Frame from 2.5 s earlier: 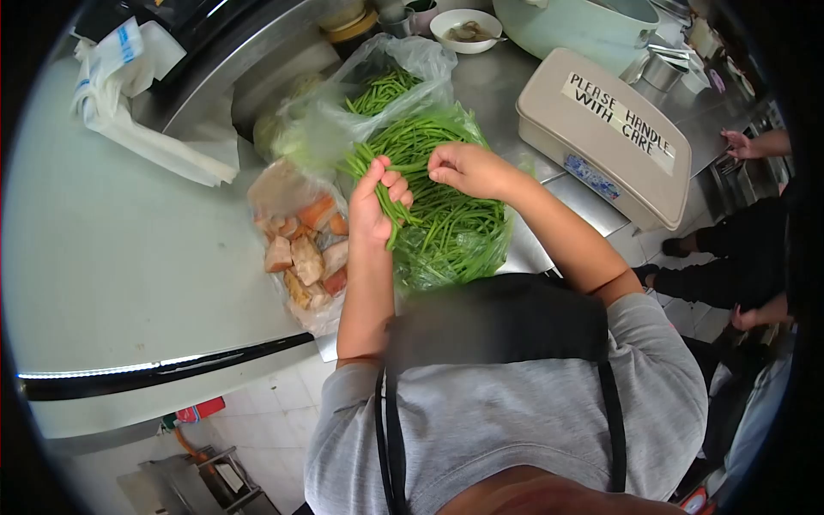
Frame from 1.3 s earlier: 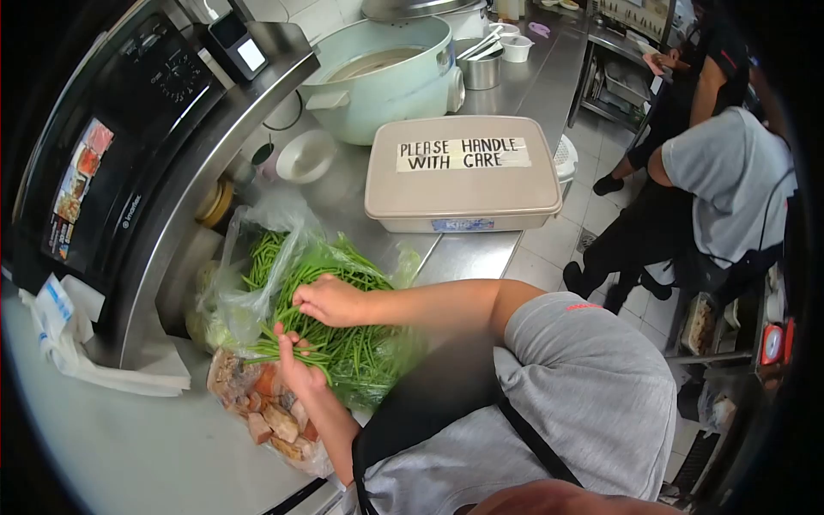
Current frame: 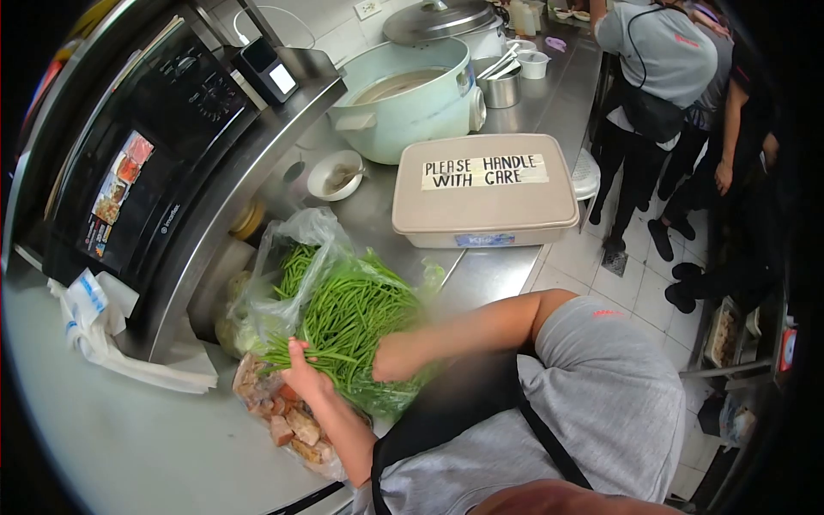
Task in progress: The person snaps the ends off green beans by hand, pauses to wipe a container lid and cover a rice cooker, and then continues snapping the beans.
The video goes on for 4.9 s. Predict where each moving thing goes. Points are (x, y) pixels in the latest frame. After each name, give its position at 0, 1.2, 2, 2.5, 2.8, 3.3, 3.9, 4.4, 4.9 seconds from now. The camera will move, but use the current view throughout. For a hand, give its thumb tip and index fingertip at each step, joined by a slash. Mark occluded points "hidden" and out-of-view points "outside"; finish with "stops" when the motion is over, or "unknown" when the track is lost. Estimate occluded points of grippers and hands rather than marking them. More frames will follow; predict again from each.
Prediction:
bunch of green beans: (299, 355) (326, 356) (234, 269) hidden hidden hidden hidden hidden hidden
left hand: (294, 342)/(292, 339) (345, 345)/(339, 339) (245, 257)/(242, 257) (296, 279)/(272, 274) (279, 288)/(264, 294) (255, 287)/(246, 286) (335, 332)/(322, 324) (350, 332)/(342, 324) (356, 323)/(360, 324)
right hand: (385, 378)/(388, 373) (347, 332)/(353, 334) (403, 336)/(385, 322) (336, 249)/(333, 237) (295, 237)/(297, 218) (307, 208)/(308, 211) (356, 306)/(355, 298) (351, 318)/(348, 313) (365, 296)/(361, 291)

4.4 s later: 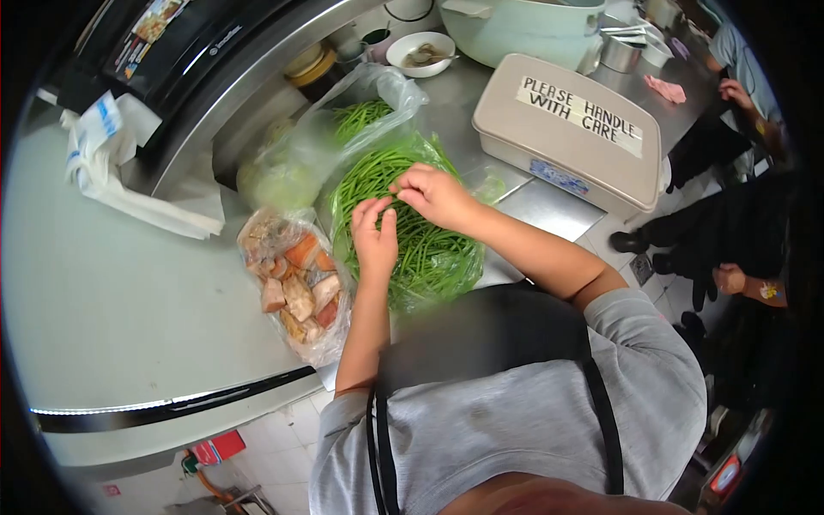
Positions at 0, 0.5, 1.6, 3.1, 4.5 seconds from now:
pink cloth: (666, 89) (666, 89) (666, 89) hidden (654, 118)
metal inner pot of rice: hidden hidden (759, 164) (700, 40) outside
left hand: (393, 213)/(386, 202) (402, 206)/(405, 208) (384, 197)/(382, 196) outside outside
right hand: (403, 197)/(401, 191) (426, 179)/(423, 172) (415, 183)/(413, 194) (707, 82)/(704, 61) (656, 120)/(654, 107)

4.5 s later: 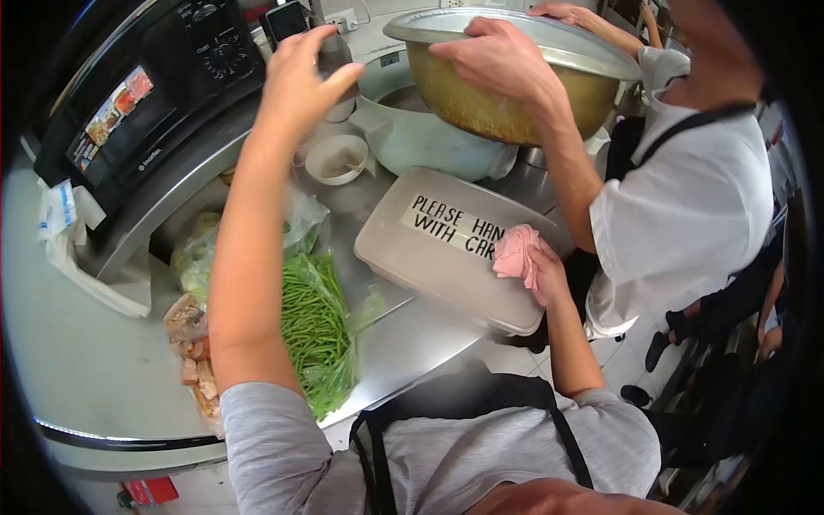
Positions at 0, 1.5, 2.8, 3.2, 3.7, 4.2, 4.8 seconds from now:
pink cloth: (518, 252) (515, 262) (516, 268) (507, 254) (507, 250) (486, 229) (486, 229)
large pale green rice cooker: (431, 135) (431, 135) (431, 135) (431, 135) (431, 135) (431, 135) (449, 135)
metal inner pot of rice: (512, 75) (512, 75) (512, 75) (512, 75) (512, 75) (512, 75) (478, 78)
left hand: (353, 67)/(331, 28) (126, 385)/(112, 367) (148, 387)/(137, 368) (161, 386)/(149, 367) (172, 380)/(160, 362) (354, 223)/(350, 204) (436, 114)/(414, 116)
right hand: (539, 243)/(540, 227) (520, 250)/(518, 237) (522, 256)/(520, 239) (517, 254)/(512, 245) (515, 255)/(513, 243) (515, 165)/(530, 149) (492, 151)/(530, 119)

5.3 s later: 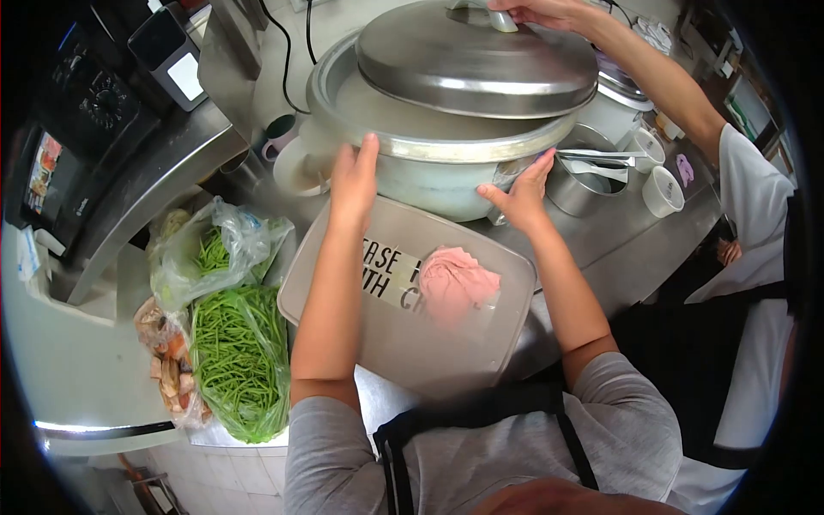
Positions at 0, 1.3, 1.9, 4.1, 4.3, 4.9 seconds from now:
metal inner pot of rice: (431, 122) (450, 141) (453, 140) (473, 148) stops
left hand: (377, 140)/(369, 143) (388, 127)/(355, 142) (390, 127)/(368, 145) unknown
right hand: (479, 188)/(552, 152) (533, 185)/(563, 169) (520, 212)/(518, 219) unknown

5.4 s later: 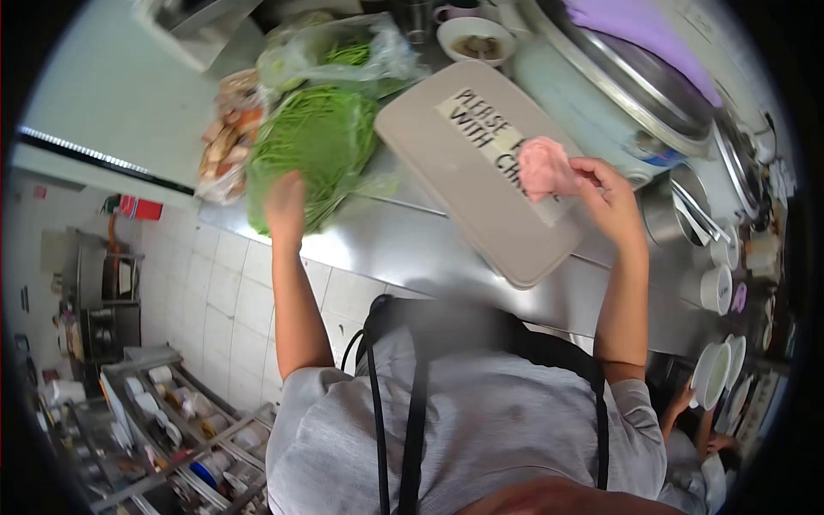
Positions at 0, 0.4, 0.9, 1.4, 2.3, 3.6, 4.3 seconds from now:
left hand: (298, 181)/(294, 172) (282, 142)/(281, 134) (283, 116)/(287, 118) (293, 146)/(295, 139) (254, 113)/(258, 119) (248, 106)/(252, 113) (258, 109)/(267, 114)
right hand: (583, 182)/(577, 163) (410, 164)/(408, 148) (310, 143)/(314, 138) (301, 146)/(307, 146) (274, 137)/(279, 139) (316, 145)/(318, 139) (276, 145)/(281, 148)

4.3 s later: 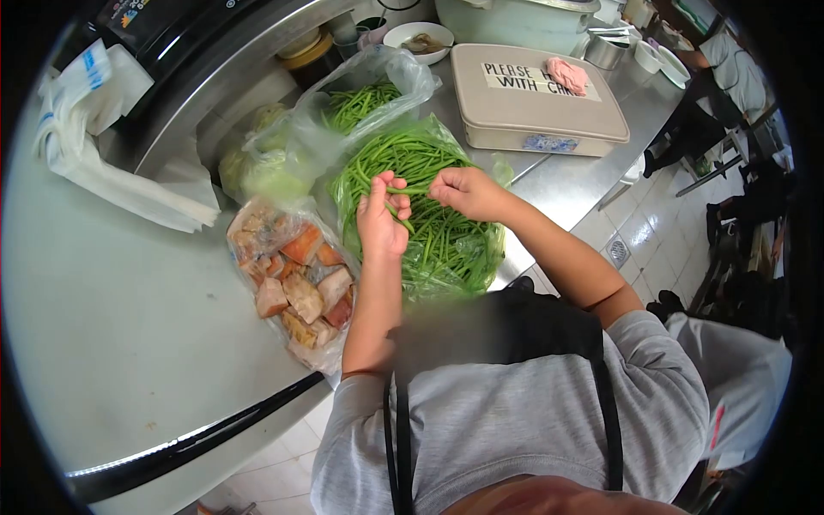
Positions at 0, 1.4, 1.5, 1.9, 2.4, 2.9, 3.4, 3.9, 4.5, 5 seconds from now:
small bunch of green beans: (394, 210) (377, 222) (382, 224) (392, 199) (386, 201) (387, 233) (379, 231) (374, 229) (390, 193) (365, 211)
left hand: (375, 177)/(389, 176) (358, 194)/(372, 203) (365, 196)/(378, 202) (372, 184)/(384, 182) (358, 191)/(368, 186) (363, 196)/(375, 196) (377, 190)/(389, 197) (371, 191)/(379, 198) (399, 192)/(395, 188) (345, 172)/(351, 171)
right hand: (437, 192)/(438, 193) (419, 179)/(418, 171) (414, 177)/(414, 170) (417, 204)/(419, 197) (422, 203)/(428, 201) (411, 265)/(422, 251) (407, 180)/(407, 176) (402, 170)/(398, 171) (406, 179)/(410, 172) (407, 182)/(408, 186)

